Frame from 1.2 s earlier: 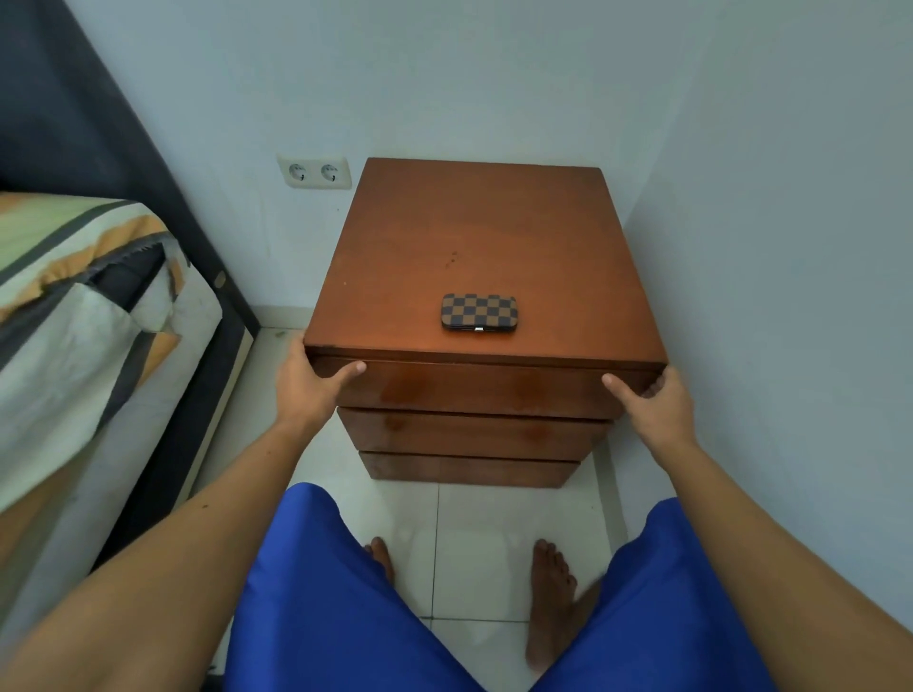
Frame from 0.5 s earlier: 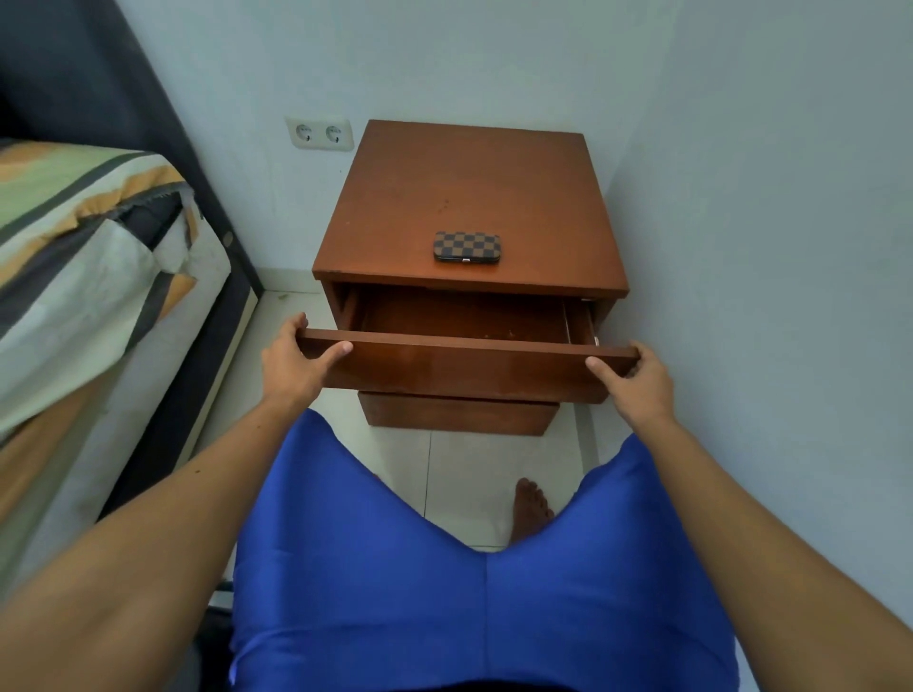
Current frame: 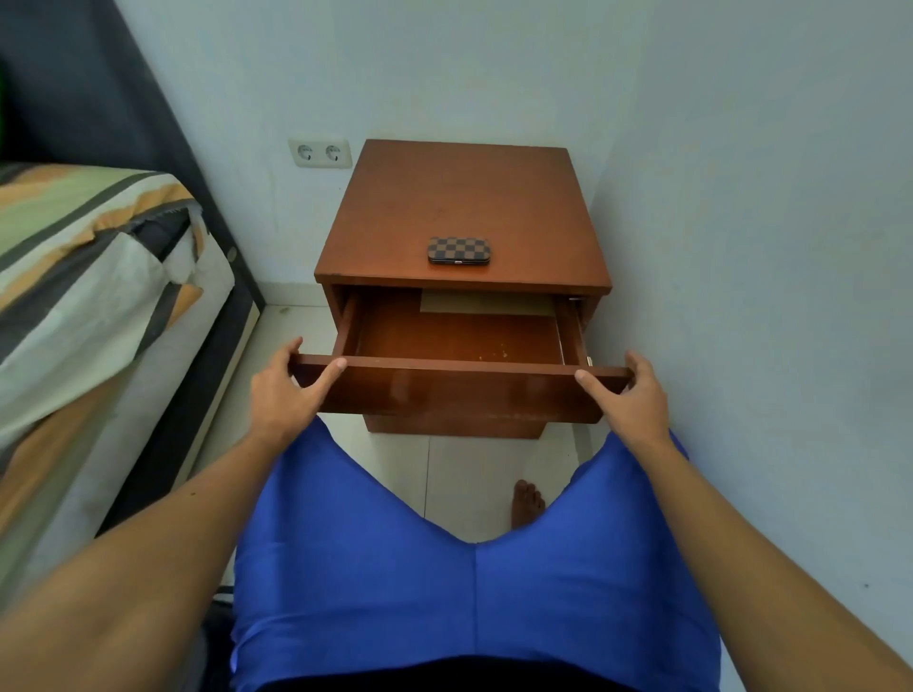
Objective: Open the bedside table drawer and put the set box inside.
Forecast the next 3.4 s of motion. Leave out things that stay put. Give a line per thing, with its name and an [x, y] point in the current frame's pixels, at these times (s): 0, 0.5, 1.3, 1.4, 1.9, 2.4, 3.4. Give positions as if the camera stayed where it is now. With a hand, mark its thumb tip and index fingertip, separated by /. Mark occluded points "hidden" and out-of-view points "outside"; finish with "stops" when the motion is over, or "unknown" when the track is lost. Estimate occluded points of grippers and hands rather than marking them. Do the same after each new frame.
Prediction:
wooden bedside table drawer: [461, 387] [460, 384] [460, 384] [460, 384] [460, 384] [460, 384] [455, 335]
brown checkered set box: [458, 251] [458, 251] [459, 260] [458, 269] [447, 346] [448, 353] hidden
left hand: [347, 365]/[303, 342] [400, 252]/[383, 227] [417, 244]/[402, 219] stops
right hand: [579, 373]/[627, 352] [481, 276]/[509, 235] [463, 274]/[467, 244] [462, 285]/[467, 256] [452, 360]/[452, 330] [452, 366]/[453, 331] [448, 316]/[465, 247]

